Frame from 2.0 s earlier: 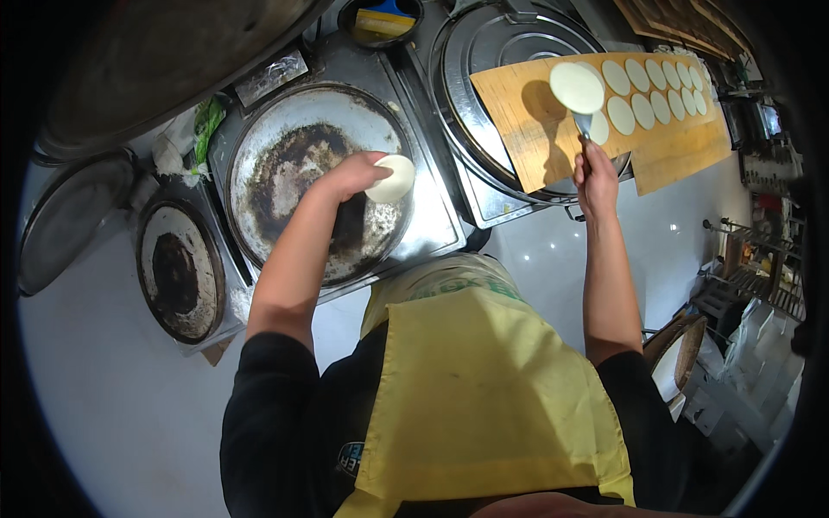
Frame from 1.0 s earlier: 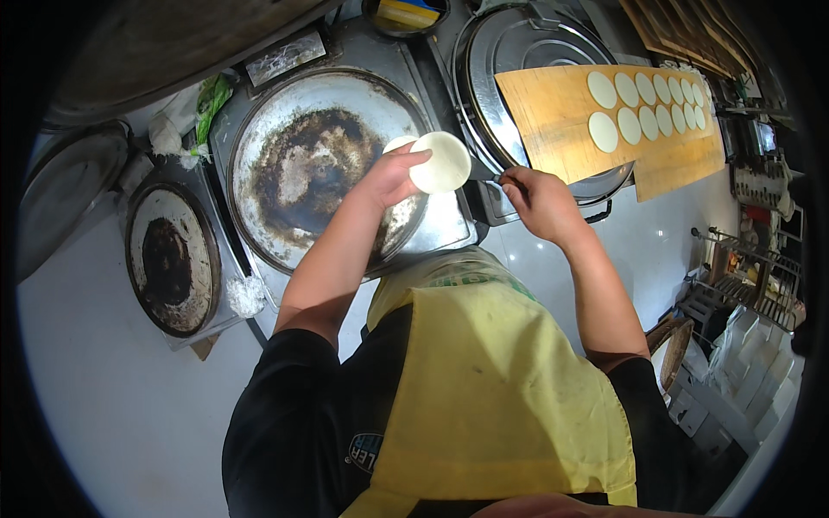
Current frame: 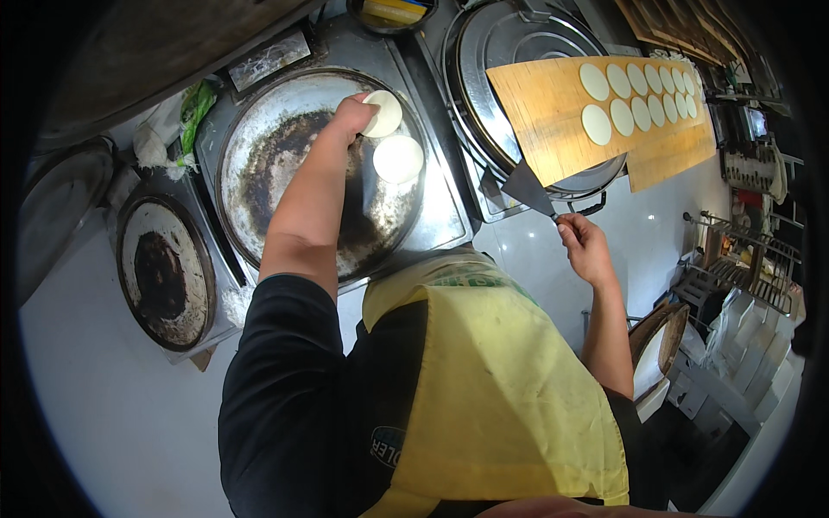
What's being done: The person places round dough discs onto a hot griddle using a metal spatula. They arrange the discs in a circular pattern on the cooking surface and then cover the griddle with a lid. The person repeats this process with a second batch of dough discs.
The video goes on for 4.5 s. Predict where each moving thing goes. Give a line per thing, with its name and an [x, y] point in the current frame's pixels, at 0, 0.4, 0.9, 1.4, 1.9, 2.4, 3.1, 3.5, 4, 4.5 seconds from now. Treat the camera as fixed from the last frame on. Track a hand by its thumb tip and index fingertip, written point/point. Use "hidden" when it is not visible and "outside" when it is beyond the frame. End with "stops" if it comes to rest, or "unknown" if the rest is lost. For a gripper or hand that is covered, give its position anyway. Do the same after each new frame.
metal spatula: [535, 196] [589, 189] [614, 149] [635, 166] [635, 140] [645, 194] [579, 173] [418, 132] [484, 158] [511, 169]
round dough disc: [596, 124] [596, 124] [601, 112] [562, 152] [403, 163] [335, 97] [335, 94] stops
round dough disc: [622, 117] [622, 117] [622, 117] [622, 117] [638, 114] [643, 156] [549, 129] [372, 131] [286, 118] [284, 102]
left hand: [377, 108]/[379, 99] [331, 101]/[323, 90] [459, 128]/[457, 116] [567, 134]/[569, 133] [392, 148]/[399, 143] [334, 92]/[336, 85] [320, 73]/[313, 67] [357, 120]/[375, 112] [285, 113]/[289, 105] [264, 89]/[262, 83]
right hand: [562, 228]/[560, 224] [597, 218]/[585, 214] [622, 172]/[614, 171] [647, 203]/[639, 199] [635, 155]/[631, 160] [652, 216]/[642, 208] [597, 197]/[585, 185] [447, 141]/[447, 134] [522, 183]/[519, 180] [547, 194]/[541, 193]

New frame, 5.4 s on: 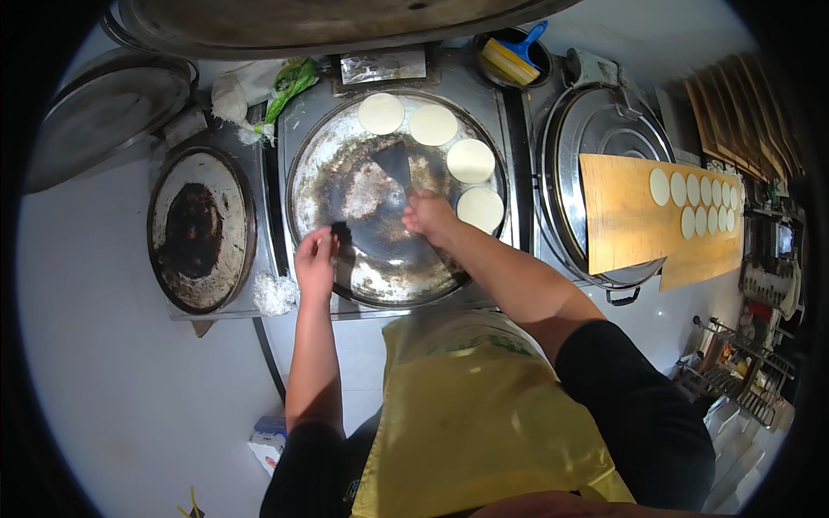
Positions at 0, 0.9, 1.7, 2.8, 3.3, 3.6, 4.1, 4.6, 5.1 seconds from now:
metal spatula: [398, 171] [393, 156] [648, 238] [670, 215] [681, 213] [689, 241] [680, 264] [527, 222] [466, 210]
round dough disc: [659, 186] [659, 186] [659, 186] [591, 232] [379, 215] [349, 150] [350, 134] [341, 140] [341, 140]
round dough disc: [677, 189] [677, 189] [677, 189] [677, 189] [682, 183] [688, 204] [679, 223] [478, 196] [355, 191]
left hand: [326, 234]/[329, 230] [334, 245]/[338, 239] [419, 208]/[422, 204] [610, 222]/[607, 217] [374, 199]/[374, 193] [349, 143]/[346, 136] [339, 123]/[343, 116] [416, 159]/[448, 161] [345, 186]/[345, 176]
right hand: [411, 197]/[408, 196] [404, 175]/[400, 180] [652, 257]/[644, 256] [668, 234]/[664, 241] [683, 235]/[675, 230] [692, 268]/[683, 255] [683, 295]/[677, 283] [560, 246]/[549, 239] [510, 233]/[508, 224]

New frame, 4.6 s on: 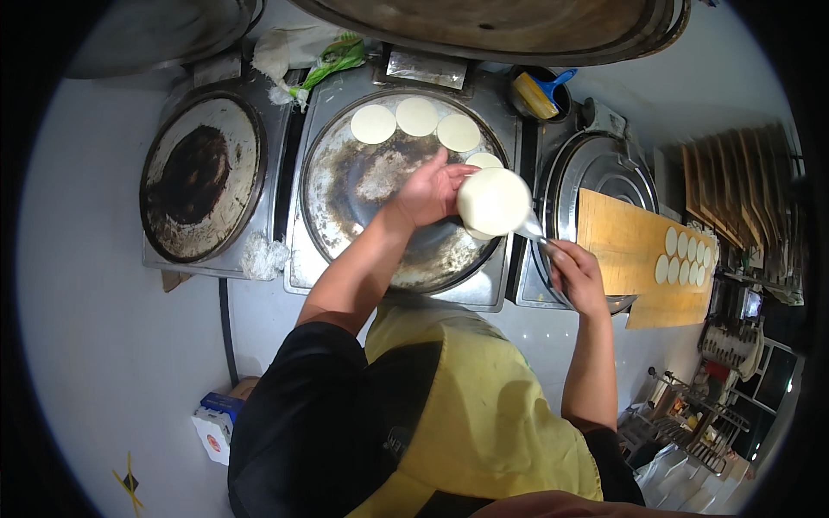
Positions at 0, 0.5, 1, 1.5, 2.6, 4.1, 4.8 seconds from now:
metal spatula: [534, 231] [483, 209] [539, 238] [643, 294] [661, 283] [640, 246] [519, 241]
round dough disc: [494, 201] [372, 174] [340, 153] stops
round dough disc: [662, 269] [662, 269] [662, 269] [662, 269] [617, 263] [334, 190] [329, 194]
round dough disc: [671, 241] [671, 241] [671, 241] [671, 241] [671, 241] [627, 212] [470, 239]
left hand: [449, 155]/[475, 165] [368, 166]/[368, 157] [322, 142]/[318, 131] [444, 226]/[445, 222] [637, 265]/[632, 259] [329, 186]/[327, 176] [422, 223]/[447, 216]
right hand: [560, 255]/[549, 249] [519, 236]/[516, 230] [567, 272]/[561, 269] [635, 310]/[631, 306] [658, 303]/[654, 303] [648, 268]/[639, 262] [549, 255]/[537, 250]

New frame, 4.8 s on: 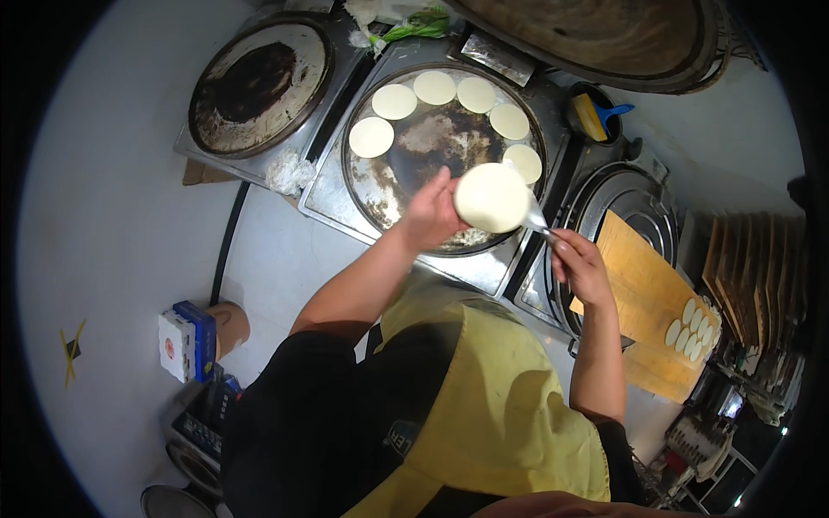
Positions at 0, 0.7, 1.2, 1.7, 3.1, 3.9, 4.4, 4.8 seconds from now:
metal spatula: [538, 221] [493, 216] [599, 248] [649, 342] [682, 321] [666, 273] [596, 266] [540, 276]
round dough disc: [492, 197] [386, 183] [377, 182] stops
round dough disc: [674, 333] [674, 333] [674, 333] [674, 333] [580, 305] [412, 213] stops
round dough disc: [688, 312] [688, 312] [688, 312] [688, 312] [693, 312] [672, 238] [573, 230] [504, 257]
left hand: [451, 172]/[476, 176] [383, 182]/[385, 169] [376, 159]/[372, 146] [532, 254]/[533, 245] [588, 301]/[585, 290] [412, 210]/[410, 198] [440, 205]/[447, 202] [487, 246]/[494, 234]
right hand: [563, 244]/[552, 237] [529, 245]/[527, 239] [601, 287]/[591, 281] [641, 347]/[639, 343] [676, 324]/[673, 326] [666, 299]/[659, 286] [614, 290]/[602, 281] [566, 297]/[560, 294]

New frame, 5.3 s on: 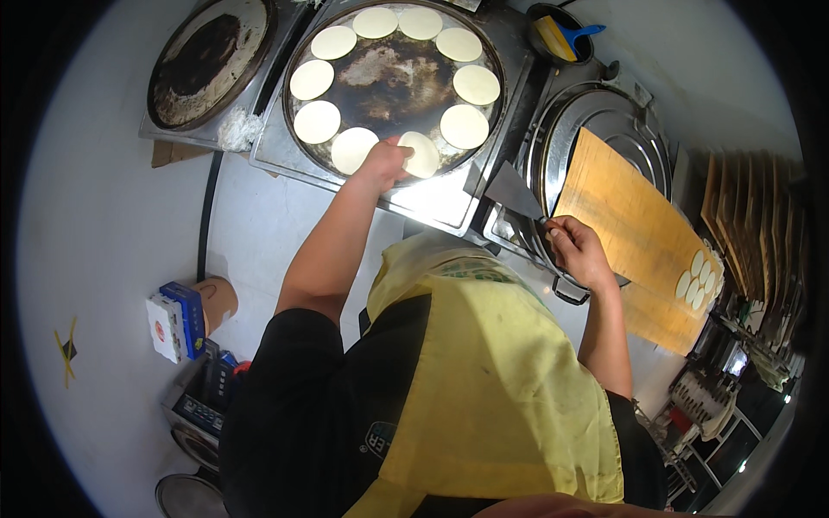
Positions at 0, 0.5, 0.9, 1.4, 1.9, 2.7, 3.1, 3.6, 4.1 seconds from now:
metal spatula: [521, 199] [632, 210] [666, 292] [683, 294] [683, 286] [689, 266] [670, 265] [659, 226] [518, 143]
round dough disc: [683, 285] [683, 285] [683, 285] [696, 276] [662, 270] [416, 162] [409, 105] stops
round dough disc: [697, 264] [697, 264] [697, 264] [697, 264] [697, 264] [705, 246] [687, 234] [665, 178] [475, 121]
left hand: [410, 148]/[411, 142] [413, 138]/[409, 127] [526, 193]/[523, 186] [669, 258]/[663, 251] [669, 260]/[666, 255] [403, 142]/[399, 133] [406, 98]/[410, 91] [421, 90]/[421, 87] [464, 100]/[476, 101]
right hand: [555, 230]/[548, 230] [631, 256]/[620, 247] [659, 299]/[660, 295] [675, 308]/[674, 299] [676, 315]/[674, 308] [683, 278]/[681, 268] [664, 288]/[659, 273] [657, 255]/[649, 239] [539, 171]/[542, 165]

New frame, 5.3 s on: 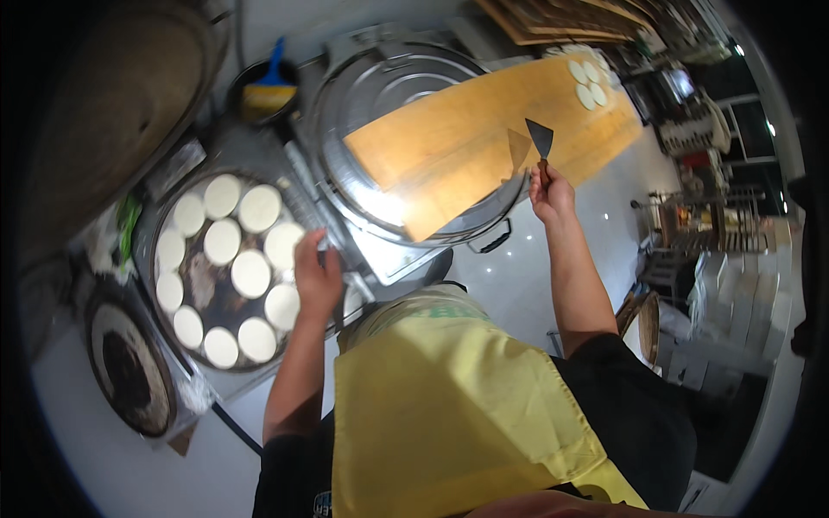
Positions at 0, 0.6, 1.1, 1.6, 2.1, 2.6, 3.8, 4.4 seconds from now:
metal spatula: [541, 142] [585, 112] [588, 124] [601, 114] [594, 107] [549, 131] [271, 248] [335, 238]
round dough disc: [586, 97] [590, 97] [586, 109] [525, 136] [345, 288] [225, 304] [183, 346] [183, 346]
round dough disc: [598, 95] [598, 95] [598, 95] [600, 95] [592, 84] [528, 92] [226, 284] [201, 259]
left hand: [327, 250]/[320, 232] [431, 199]/[418, 180] [567, 97]/[568, 99] [512, 129]/[503, 127] [329, 285]/[320, 279] [220, 299]/[219, 291] [213, 283]/[217, 269] [193, 261]/[191, 253]
right hand: [549, 164]/[540, 166] [584, 120]/[580, 118] [607, 134]/[597, 130] [605, 127]/[601, 127] [599, 123]/[591, 116] [566, 156]/[548, 146] [315, 251]/[313, 238] [378, 247]/[375, 241]

